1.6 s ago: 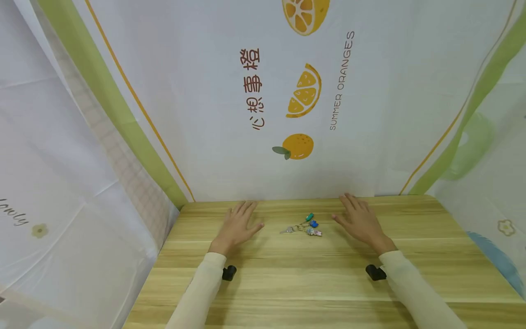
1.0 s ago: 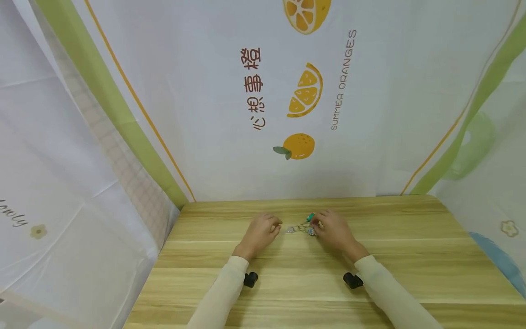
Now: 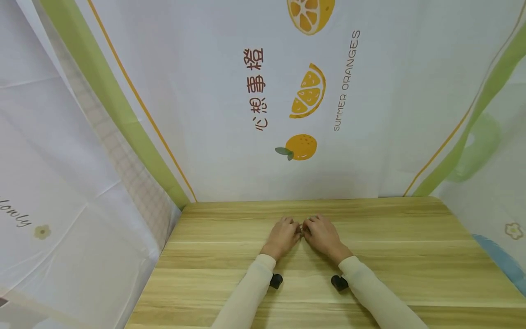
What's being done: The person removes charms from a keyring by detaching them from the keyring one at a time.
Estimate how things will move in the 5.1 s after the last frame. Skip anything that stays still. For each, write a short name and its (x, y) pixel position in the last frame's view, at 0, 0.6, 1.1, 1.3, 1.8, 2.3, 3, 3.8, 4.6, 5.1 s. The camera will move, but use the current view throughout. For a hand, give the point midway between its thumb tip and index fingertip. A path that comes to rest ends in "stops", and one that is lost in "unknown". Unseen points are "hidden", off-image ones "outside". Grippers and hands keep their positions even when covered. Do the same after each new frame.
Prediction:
left hand: (297, 236) (294, 231) (292, 224) (294, 224) (293, 221) (293, 221) stops

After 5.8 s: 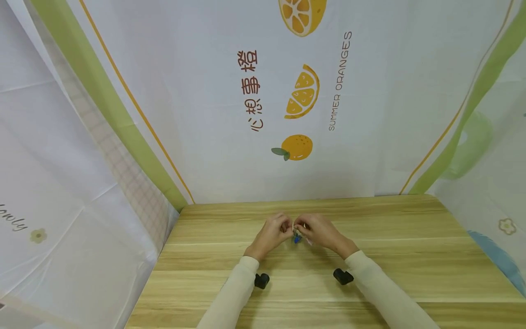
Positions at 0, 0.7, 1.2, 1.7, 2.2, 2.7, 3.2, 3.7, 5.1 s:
left hand: (287, 230) (290, 227) (291, 228) (289, 227) (292, 225) (290, 221) stops

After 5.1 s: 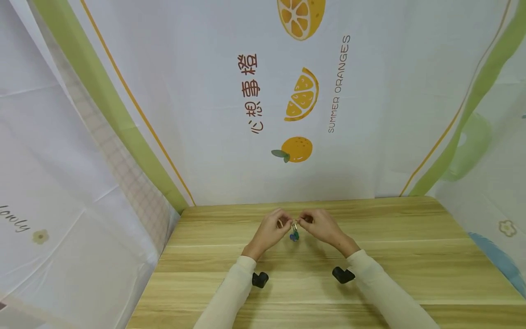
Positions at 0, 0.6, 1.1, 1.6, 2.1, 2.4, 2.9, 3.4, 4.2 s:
pink and white charm: hidden hidden hidden hidden hidden (313, 228) (321, 220) (338, 214) (354, 214)
right hand: (294, 223) (292, 223) (293, 222) (293, 222) (300, 219) (302, 217) (316, 210) (335, 204) (352, 203)

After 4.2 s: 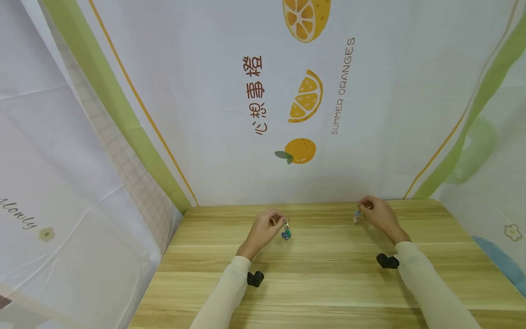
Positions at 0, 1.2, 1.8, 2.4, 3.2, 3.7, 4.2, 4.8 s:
pink and white charm: (358, 216) (372, 221) stops
right hand: (355, 205) (381, 214) (381, 217) (346, 213) (290, 231) (291, 230) (296, 225) (293, 223)

